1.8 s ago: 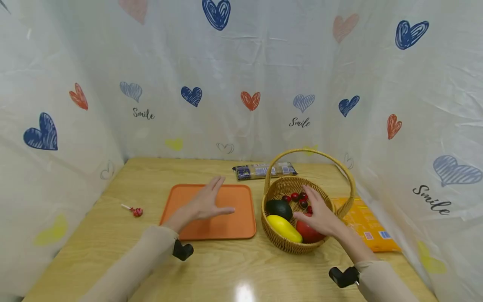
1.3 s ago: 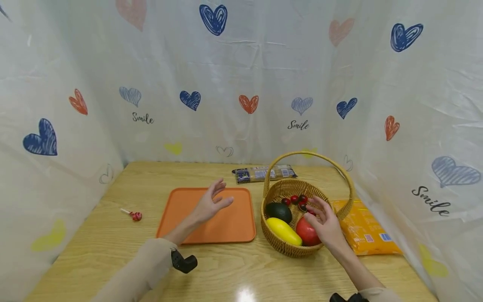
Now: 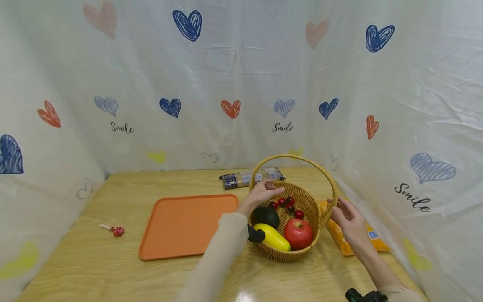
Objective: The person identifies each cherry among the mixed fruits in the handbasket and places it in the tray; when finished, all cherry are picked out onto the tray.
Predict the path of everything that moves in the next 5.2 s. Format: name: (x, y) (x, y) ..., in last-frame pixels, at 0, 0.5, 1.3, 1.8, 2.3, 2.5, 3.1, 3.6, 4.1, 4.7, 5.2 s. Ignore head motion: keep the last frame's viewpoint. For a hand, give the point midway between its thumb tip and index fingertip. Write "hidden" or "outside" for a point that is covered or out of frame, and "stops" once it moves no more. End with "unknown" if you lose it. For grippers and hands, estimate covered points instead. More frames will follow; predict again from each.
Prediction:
red cherry: (274, 206) (274, 206) (276, 203) (283, 202) (255, 205) (234, 197) (228, 198) (223, 202) stops
left hand: (278, 185) (277, 198) (278, 202) (284, 204) (255, 205) (234, 197) (226, 197) (221, 201) (219, 200) (214, 192) (250, 195)

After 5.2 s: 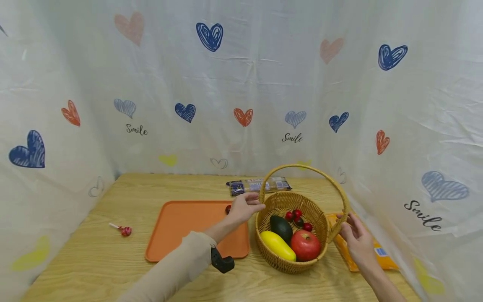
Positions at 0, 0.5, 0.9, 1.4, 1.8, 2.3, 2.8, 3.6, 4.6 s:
red cherry: (289, 216) (289, 216) (289, 216) (289, 216) (292, 216) (291, 215) (293, 205) (270, 212) (213, 198)
left hand: (261, 202) (275, 209) (288, 205) (289, 202) (293, 209) (292, 216) (295, 203) (271, 213) (212, 194)

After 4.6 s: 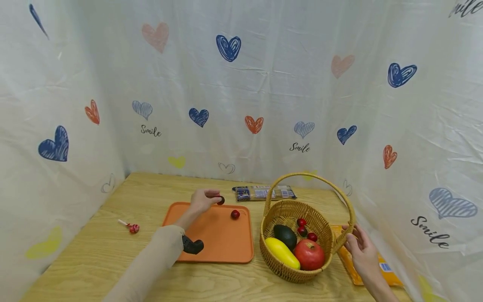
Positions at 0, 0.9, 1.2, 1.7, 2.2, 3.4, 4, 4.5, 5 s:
red cherry: (220, 200) (211, 208) (213, 210) stops
left hand: (219, 196) (208, 206) (210, 206) (209, 193) (240, 197) (310, 213) (312, 218) (306, 229) (305, 226)

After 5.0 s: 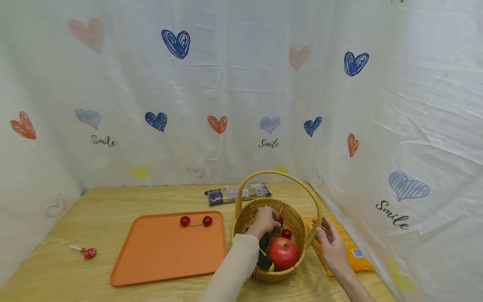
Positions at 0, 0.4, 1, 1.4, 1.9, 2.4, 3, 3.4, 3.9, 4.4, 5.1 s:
dark red cherry: (277, 223) (274, 215) (263, 224) (247, 222) (200, 212) (156, 208) (158, 219) stops
left hand: (278, 224) (274, 214) (263, 224) (245, 222) (197, 213) (151, 208) (152, 219) (150, 217) (163, 201) (219, 205) (272, 215)

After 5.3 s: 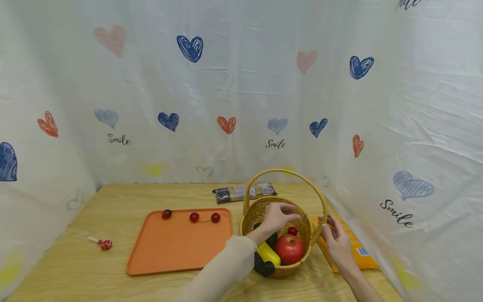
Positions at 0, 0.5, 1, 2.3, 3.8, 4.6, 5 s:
red cherry: (292, 231) (292, 231) (292, 229) (286, 212) (221, 224) (212, 231) (213, 234)
left hand: (297, 215) (293, 215) (297, 225) (289, 214) (219, 225) (212, 233) (212, 220)

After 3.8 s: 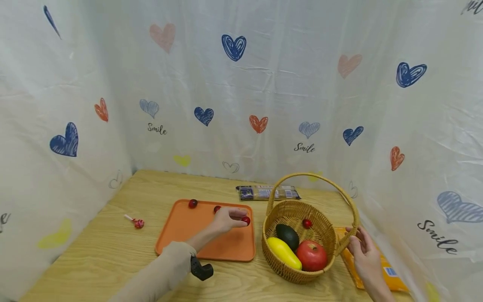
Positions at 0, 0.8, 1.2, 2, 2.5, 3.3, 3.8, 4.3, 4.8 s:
red cherry: (246, 221) (236, 227) stops
left hand: (244, 221) (235, 228) (237, 216) (320, 231) (320, 224) (307, 236) (322, 246) (323, 245) (323, 228)

